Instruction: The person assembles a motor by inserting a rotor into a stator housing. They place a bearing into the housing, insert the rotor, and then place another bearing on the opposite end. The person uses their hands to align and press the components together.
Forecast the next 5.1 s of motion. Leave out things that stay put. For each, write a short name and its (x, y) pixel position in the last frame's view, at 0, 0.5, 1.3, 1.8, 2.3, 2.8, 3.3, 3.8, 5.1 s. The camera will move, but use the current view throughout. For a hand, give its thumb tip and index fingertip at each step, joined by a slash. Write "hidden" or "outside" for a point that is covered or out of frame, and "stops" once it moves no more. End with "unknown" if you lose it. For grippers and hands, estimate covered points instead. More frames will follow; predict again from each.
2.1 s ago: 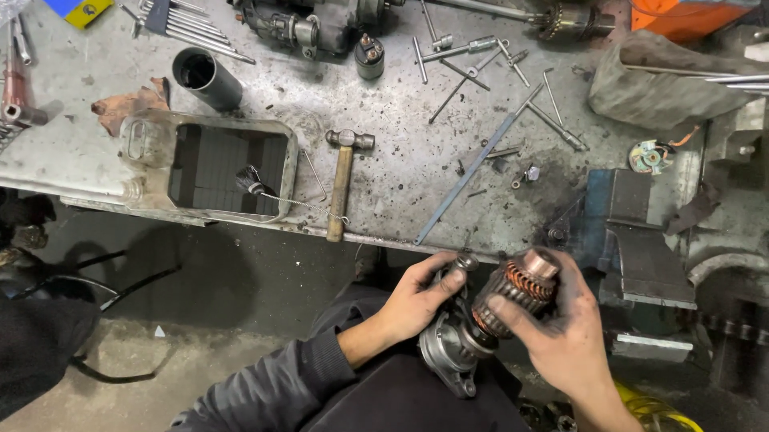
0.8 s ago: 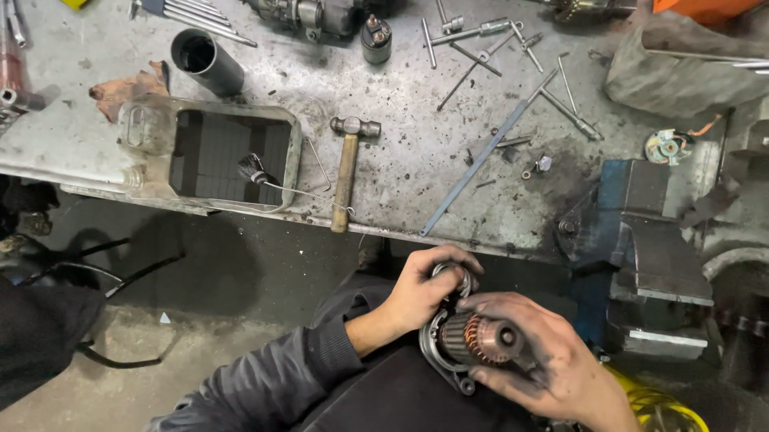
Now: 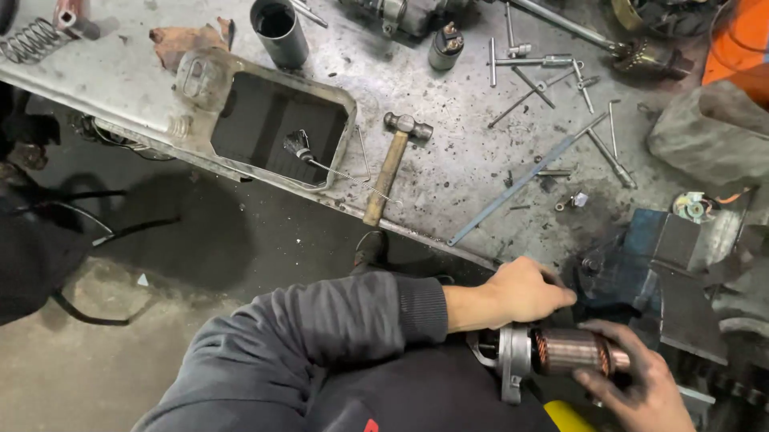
rotor with copper windings: (577, 353) (581, 370) (654, 234) (700, 267) (691, 273) outside (680, 309) (504, 349) (490, 360)
cast aluminium motor housing: (505, 356) (501, 361) (599, 273) (647, 286) (631, 290) (670, 308) (621, 308) (491, 331) (475, 336)
round steel plunger with spring: hidden hidden (617, 178) (684, 196) (670, 218) (718, 227) (673, 237) (520, 281) (506, 296)
left hand: (573, 299)/(562, 294) (581, 305)/(573, 300) (634, 166)/(645, 172) (712, 194)/(711, 189) (690, 205)/(703, 192) (743, 215)/(751, 212) (691, 236)/(711, 233) (525, 297)/(535, 293) (521, 318)/(531, 313)
right hand: (580, 375)/(588, 330) (576, 395)/(597, 343) (646, 296)/(756, 218) (620, 286)/(691, 258) (645, 313)/(723, 289) outside (684, 383)/outside (595, 394)/(587, 325) (547, 375)/(549, 336)

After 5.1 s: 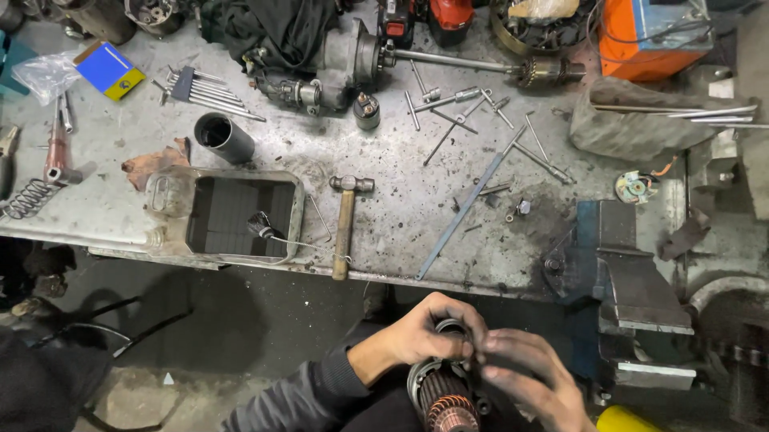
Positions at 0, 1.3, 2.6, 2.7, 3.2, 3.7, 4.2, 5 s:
rotor with copper windings: (448, 404) (403, 385) (426, 407) (426, 407) (431, 407) (428, 409) (419, 419) (438, 410)
cast aluminium motor housing: (430, 383) (381, 371) (393, 390) (394, 390) (396, 392) (394, 395) (386, 404) (410, 392)
round steel plunger with spring: (452, 335) (394, 319) (427, 345) (427, 345) (432, 346) (431, 342) (431, 357) (449, 342)
left hand: (469, 354)/(479, 346) (409, 322)/(417, 321) (424, 334)/(442, 346) (425, 335)/(442, 347) (430, 342)/(450, 345) (436, 360)/(452, 352) (425, 397)/(446, 371) (455, 381)/(469, 359)
right hand: (501, 408)/(493, 368) (488, 204)/(503, 191) (450, 402)/(445, 362) (450, 402)/(444, 363) (452, 415)/(444, 367) (452, 414)/(453, 367) (452, 406)/(451, 377) (475, 402)/(491, 391)

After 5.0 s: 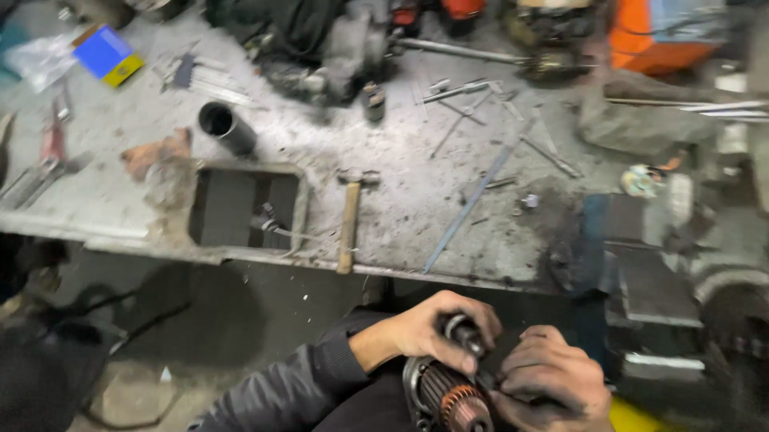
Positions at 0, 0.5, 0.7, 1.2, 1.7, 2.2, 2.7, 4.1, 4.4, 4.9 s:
rotor with copper windings: (454, 402) (680, 309) (736, 304) (733, 298) (724, 306) (741, 298) (736, 303) (733, 297) (758, 292) (741, 308)
cast aluminium motor housing: (425, 384) (645, 325) (696, 311) (700, 295) (686, 297) (699, 285) (698, 289) (692, 287) (718, 278) (707, 287)
round steel plunger with spring: (464, 334) (655, 248) (710, 242) (726, 243) (724, 248) (735, 243) (741, 251) (739, 246) (755, 233) (761, 241)
left hand: (471, 373)/(484, 350) (684, 266)/(681, 253) (738, 254)/(736, 242) (743, 227)/(746, 230) (752, 230)/(754, 238) (761, 229)/(759, 240) (768, 237)/(764, 249) (763, 238)/(762, 245) (768, 260)/outside (756, 270)/outside
right hand: (492, 393)/(509, 383) outside outside outside outside outside outside outside (756, 315)/(761, 266) (741, 287)/outside

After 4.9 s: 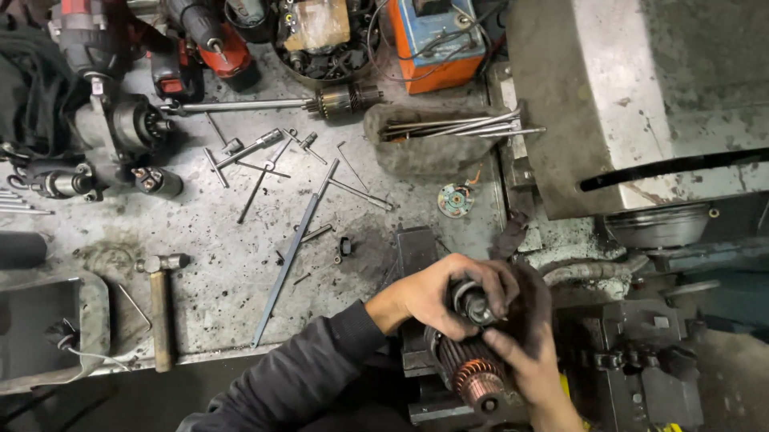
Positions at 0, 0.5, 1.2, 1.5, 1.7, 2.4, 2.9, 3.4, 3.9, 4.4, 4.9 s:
rotor with copper windings: (471, 373) (481, 359) (511, 332) (510, 334) (504, 333) (478, 355) (486, 358) (390, 418) outside outside outside
cast aluminium motor housing: (443, 354) (452, 347) (460, 332) (457, 336) (453, 336) (450, 341) (452, 347) (402, 397) outside outside outside
round steel plunger with spring: (473, 304) (483, 291) (501, 275) (509, 278) (503, 280) (488, 296) (490, 299) (423, 364) (411, 395) (407, 400) (418, 383)
left hand: (469, 338)/(492, 319) (482, 324)/(501, 302) (505, 250)/(521, 269) (514, 252)/(527, 267) (509, 255)/(521, 263) (500, 276)/(511, 287) (505, 281)/(517, 286) (437, 343)/(438, 372) (380, 391)/(419, 353) (387, 426)/(405, 364) (393, 416)/(414, 364)
right hand: (489, 338)/(522, 278) (496, 321)/(492, 284) (475, 357)/(512, 289) (466, 348)/(507, 294) (460, 341)/(505, 294) (494, 318)/(511, 274) (496, 322)/(517, 286) (482, 393)/(499, 335) (410, 420)/(417, 350) (411, 427)/(405, 363) (436, 389)/(429, 351)

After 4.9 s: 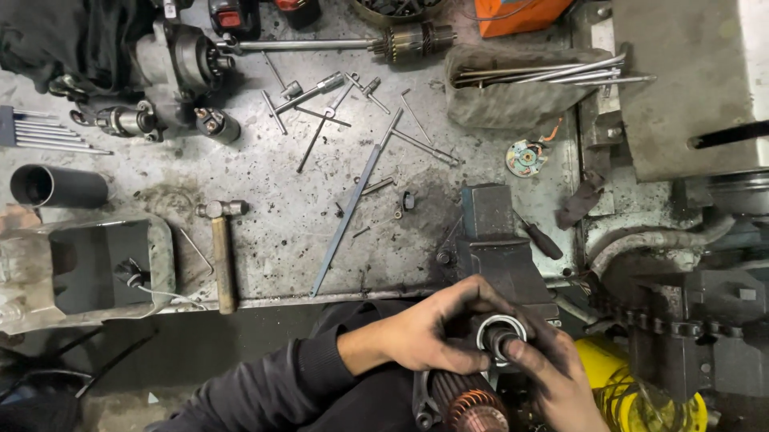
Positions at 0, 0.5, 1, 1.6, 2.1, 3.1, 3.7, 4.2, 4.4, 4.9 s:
rotor with copper windings: (470, 404) (452, 355) (422, 316) (424, 323) (430, 328) (467, 321) (474, 318) (470, 332) (471, 335) (474, 327)
cast aluminium motor housing: (433, 397) (456, 389) (437, 366) (435, 374) (440, 382) (469, 379) (471, 380) (468, 396) (468, 397) (473, 393)
round steel plunger with spring: (501, 340) (489, 312) (476, 302) hidden hidden hidden hidden hidden hidden (546, 412)
left hand: (485, 368)/(504, 319) (473, 323)/(505, 297) (473, 280)/(499, 302) (459, 297)/(480, 309) (471, 308)/(489, 315) (467, 357)/(482, 300) (471, 353)/(482, 290) (471, 360)/(486, 313) (466, 364)/(489, 318) (477, 360)/(495, 312)
right hand: (516, 347)/(502, 311) (497, 313)/(507, 277) (492, 307)/(505, 254) (507, 390)/(467, 330) (498, 385)/(467, 331) (506, 390)/(501, 336) (504, 395)/(509, 342) (506, 409)/(505, 357) (503, 412)/(505, 361) (520, 424)/(507, 361)

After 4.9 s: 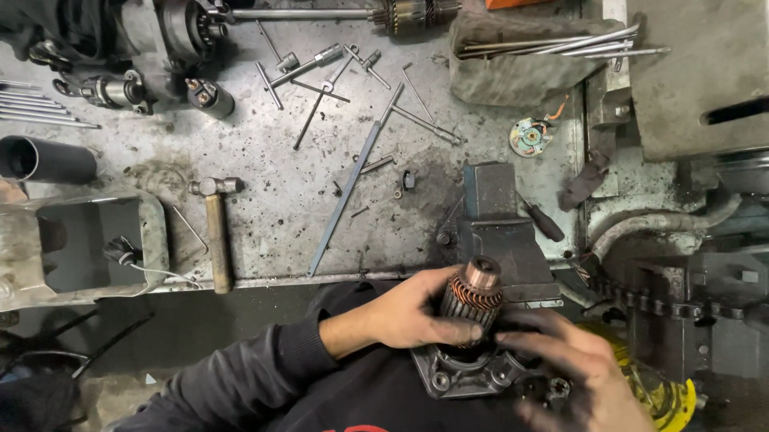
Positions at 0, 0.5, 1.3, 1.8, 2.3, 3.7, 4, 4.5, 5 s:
rotor with copper windings: (471, 304) (472, 288) (483, 299) (492, 310) (489, 315) (479, 304) (476, 304) (473, 305) (461, 342)
cast aluminium motor housing: (469, 370) (466, 353) (470, 360) (474, 372) (471, 375) (469, 364) (465, 363) (461, 367) (458, 388)
round steel plunger with spring: (543, 389) (529, 323) (531, 332) (540, 344) (539, 348) (524, 357) (516, 359) (513, 372) (524, 384)
left hand: (474, 336)/(493, 289) (484, 308)/(495, 281) (491, 326)/(500, 291) (498, 347)/(507, 299) (492, 352)/(505, 304) (482, 326)/(504, 300) (478, 324)/(500, 296) (473, 331)/(491, 296) (453, 384)/(487, 328)
right hand: (516, 400)/(504, 338) (508, 339)/(514, 300) (498, 352)/(510, 326) (511, 354)/(525, 330) (526, 359)/(527, 331) (502, 393)/(510, 337) (492, 383)/(509, 335) (486, 386)/(507, 342) (513, 427)/(531, 370)

